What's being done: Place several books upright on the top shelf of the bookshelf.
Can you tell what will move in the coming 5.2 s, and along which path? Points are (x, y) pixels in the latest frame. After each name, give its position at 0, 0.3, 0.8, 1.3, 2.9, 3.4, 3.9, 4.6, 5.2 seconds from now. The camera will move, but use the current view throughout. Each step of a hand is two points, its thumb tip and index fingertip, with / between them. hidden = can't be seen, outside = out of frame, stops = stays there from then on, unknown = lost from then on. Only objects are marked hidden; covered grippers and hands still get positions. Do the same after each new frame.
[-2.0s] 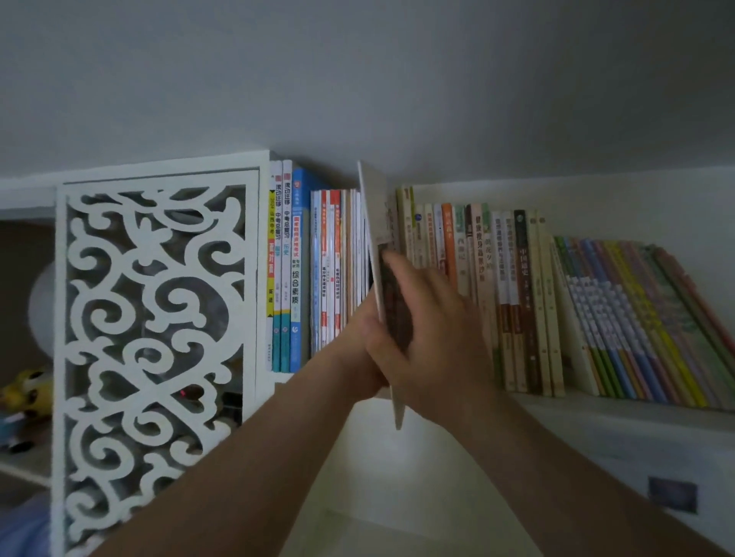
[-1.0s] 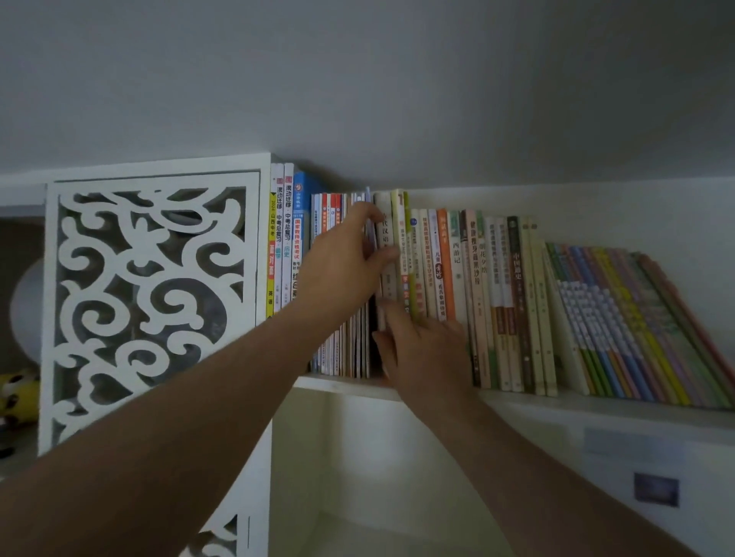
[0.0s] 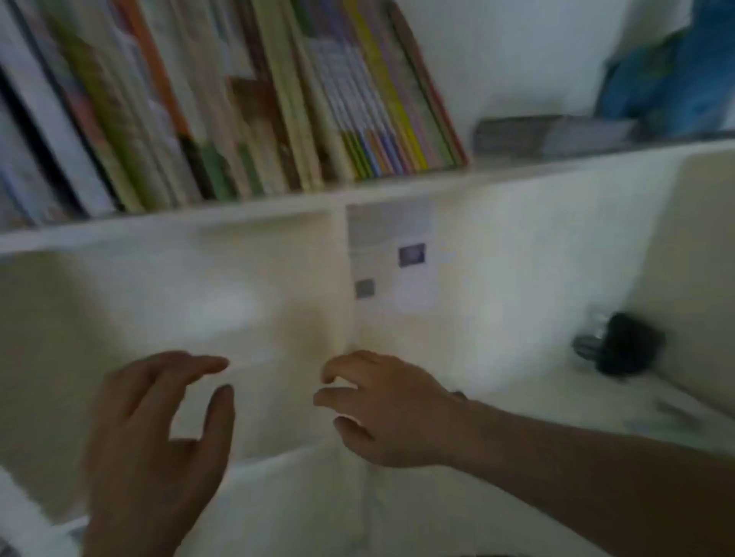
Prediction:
green textbook with orange flower: hidden (731, 474) (731, 474) (725, 459) (615, 441) (585, 430) (523, 260) (217, 121) outside
thin red-spined books: (431, 86) (431, 86) (431, 86) (431, 86) (431, 86) (431, 86) (431, 86) (431, 86) (539, 118)
set of thin multicolored books: (367, 98) (367, 98) (367, 98) (367, 98) (367, 98) (367, 98) (367, 98) (369, 44) (441, 60)
left hand: (231, 394)/(229, 369) (484, 534)/(494, 518) (666, 501)/(670, 496) outside/(713, 464) (615, 461)/(588, 441) (581, 468)/(558, 421) (526, 318)/(472, 263) (278, 223)/(218, 181) (418, 81)/outside
right hand: (340, 413)/(323, 394) (637, 530)/(618, 512) outside/(716, 477) outside (627, 452)/(616, 457) (597, 444)/(612, 435) (546, 297)/(549, 261) (305, 121)/outside (401, 118)/outside

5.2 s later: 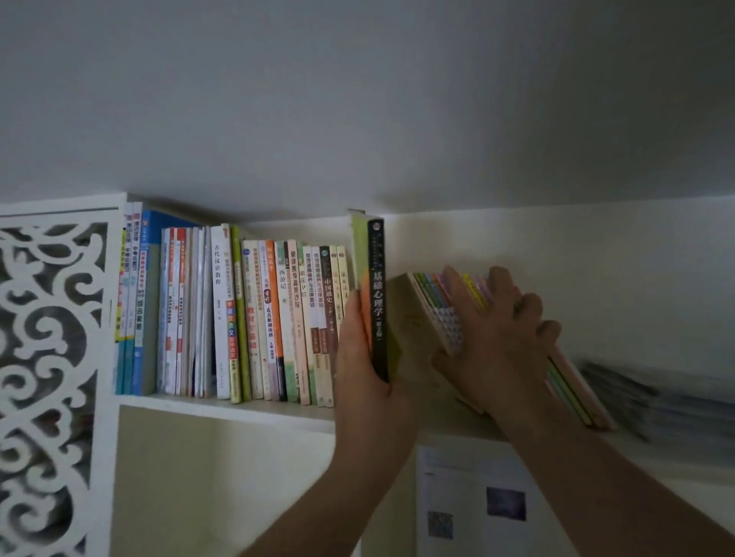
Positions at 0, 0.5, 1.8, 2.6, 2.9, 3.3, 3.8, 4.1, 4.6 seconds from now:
green textbook with orange flower: (374, 301) (364, 334) (349, 306) (349, 325) stops
thin red-spined books: (580, 390) (530, 391) (463, 328) (490, 373) (489, 376) (454, 323) stops
set of thin multicolored books: (465, 322) (424, 325) (416, 338) (412, 337) (400, 332) (406, 342) stops
left hand: (407, 350)/(374, 283) (394, 368)/(351, 305) (383, 366)/(372, 333) (488, 324)/(472, 320) (480, 343)/(469, 325) (539, 440)/(547, 432) outside unknown
right hand: (436, 358)/(455, 272) (387, 355)/(406, 269) (428, 376)/(468, 338) (482, 388)/(477, 377) (476, 388)/(480, 377) outside/(570, 513) unknown

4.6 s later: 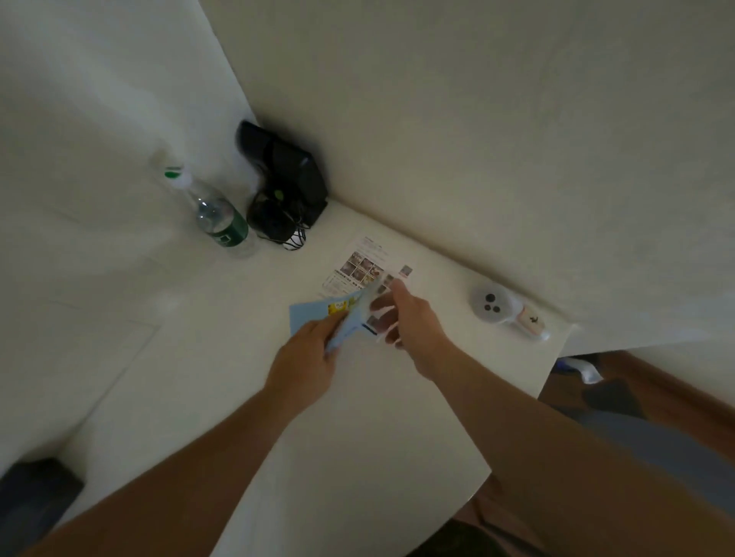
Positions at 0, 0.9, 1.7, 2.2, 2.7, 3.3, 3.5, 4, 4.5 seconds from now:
light blue illustrated book: (342, 315) (230, 405) outside hidden hidden hidden hidden hidden hidden
small purple picture book: (365, 269) (325, 357) outside stops
left hand: (338, 343)/(339, 313) (222, 423)/(214, 407) outside unknown
right hand: (393, 285)/(375, 312) (333, 368)/(334, 306) outside unknown

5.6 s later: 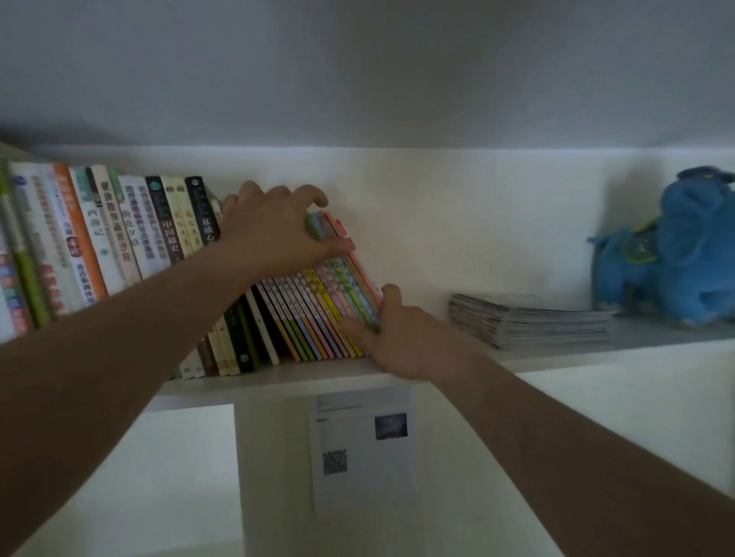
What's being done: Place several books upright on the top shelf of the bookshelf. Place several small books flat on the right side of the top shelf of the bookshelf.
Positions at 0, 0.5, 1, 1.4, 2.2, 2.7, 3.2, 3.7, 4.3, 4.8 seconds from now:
small purple picture book: outside outside outside outside outside outside outside outside (544, 298) (541, 297)
stack of small thin booklets: (531, 322) (531, 322) (531, 322) (531, 322) (531, 322) (531, 322) (531, 322) (531, 322) (531, 322) (557, 324)
thin red-spined books: (356, 266) (366, 278) hidden hidden hidden hidden (370, 274) stops
set of thin multicolored books: (312, 299) hidden hidden hidden hidden hidden (338, 285) stops
right hand: (340, 318)/(372, 309) (387, 314)/(405, 332) outside outside outside outside outside outside (576, 296)/(582, 294) (558, 311)/(550, 316)

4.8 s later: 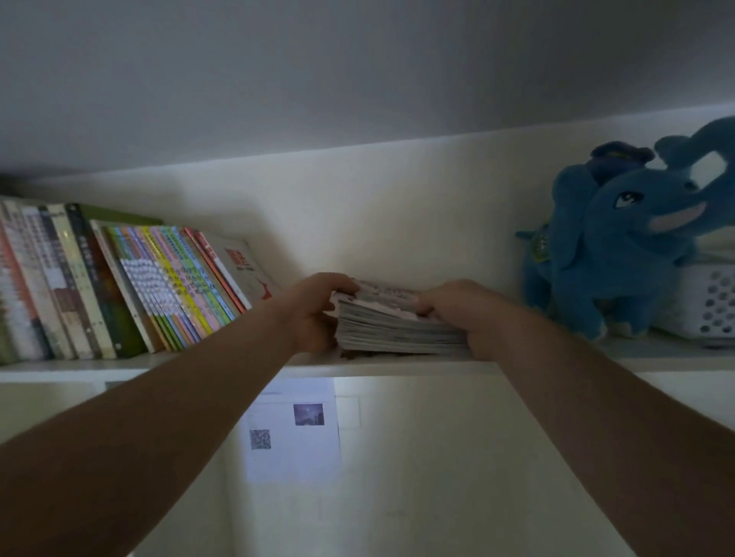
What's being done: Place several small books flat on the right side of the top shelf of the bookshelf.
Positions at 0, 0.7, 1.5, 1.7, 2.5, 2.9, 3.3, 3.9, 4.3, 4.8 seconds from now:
small purple picture book: (390, 301) (386, 308) (390, 312) (395, 313) (396, 304) (382, 266) (382, 285) (340, 285) (310, 282) (269, 286)
stack of small thin booklets: (400, 330) (388, 342) (392, 341) (392, 345) (406, 366) (379, 197) (382, 280) (304, 262) (295, 279) (261, 292)
thin red-spined books: (232, 273) (232, 273) (232, 273) (232, 273) (232, 273) (232, 273) (232, 273) (232, 273) (232, 273) (234, 295)
set of thin multicolored books: (163, 287) (163, 287) (163, 287) (163, 287) (163, 287) (163, 287) (163, 287) (163, 287) (163, 287) (169, 306)
left hand: (364, 297)/(359, 308) (356, 304)/(364, 311) (351, 279)/(346, 298) (355, 297)/(358, 317) (360, 274)/(379, 296) (359, 270)/(353, 253) (373, 289)/(357, 268) (327, 299)/(294, 270) (298, 344)/(304, 299) (209, 226)/(212, 232)
right hand: (409, 316)/(415, 320) (412, 330)/(410, 315) (465, 365)/(447, 442) (444, 329)/(411, 403) (435, 320)/(418, 339) (412, 291)/(410, 266) (377, 272)/(400, 251) (334, 278)/(369, 253) (241, 288)/(275, 266) (222, 321)/(236, 295)

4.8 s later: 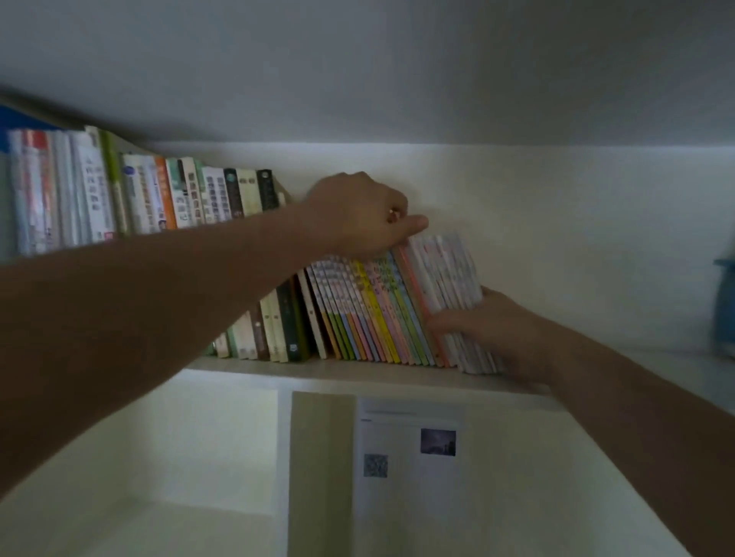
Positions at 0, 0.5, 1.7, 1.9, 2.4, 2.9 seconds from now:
small purple picture book: (477, 293) (417, 286) (423, 294) (425, 290) (426, 283) (425, 283)
stack of small thin booklets: (455, 299) (396, 291) (399, 295) (400, 294) (400, 289) (401, 288)
thin red-spined books: (421, 299) (366, 290) (369, 283) (368, 280) stops
set of thin multicolored books: (362, 304) (314, 291) (320, 296) (318, 293) (319, 286) (327, 277)
left hand: (425, 215)/(396, 223) (410, 197)/(370, 208) (372, 223)/(375, 187) (351, 266)/(370, 181) (330, 256)/(338, 181) (287, 319)/(297, 263)
right hand: (422, 329)/(423, 299) (344, 310)/(363, 279) (365, 316)/(393, 257) (362, 344)/(391, 271) (360, 356)/(388, 286) (361, 359)/(386, 289)

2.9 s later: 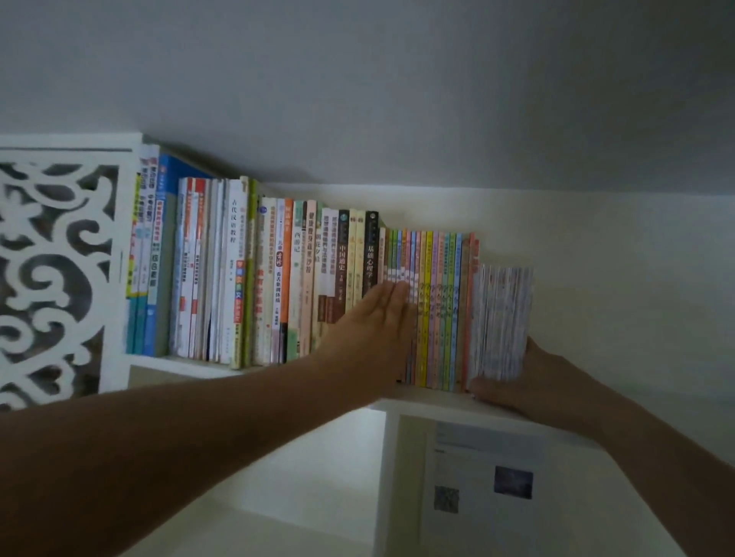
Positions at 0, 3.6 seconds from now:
set of thin multicolored books: (419, 308) (459, 308)

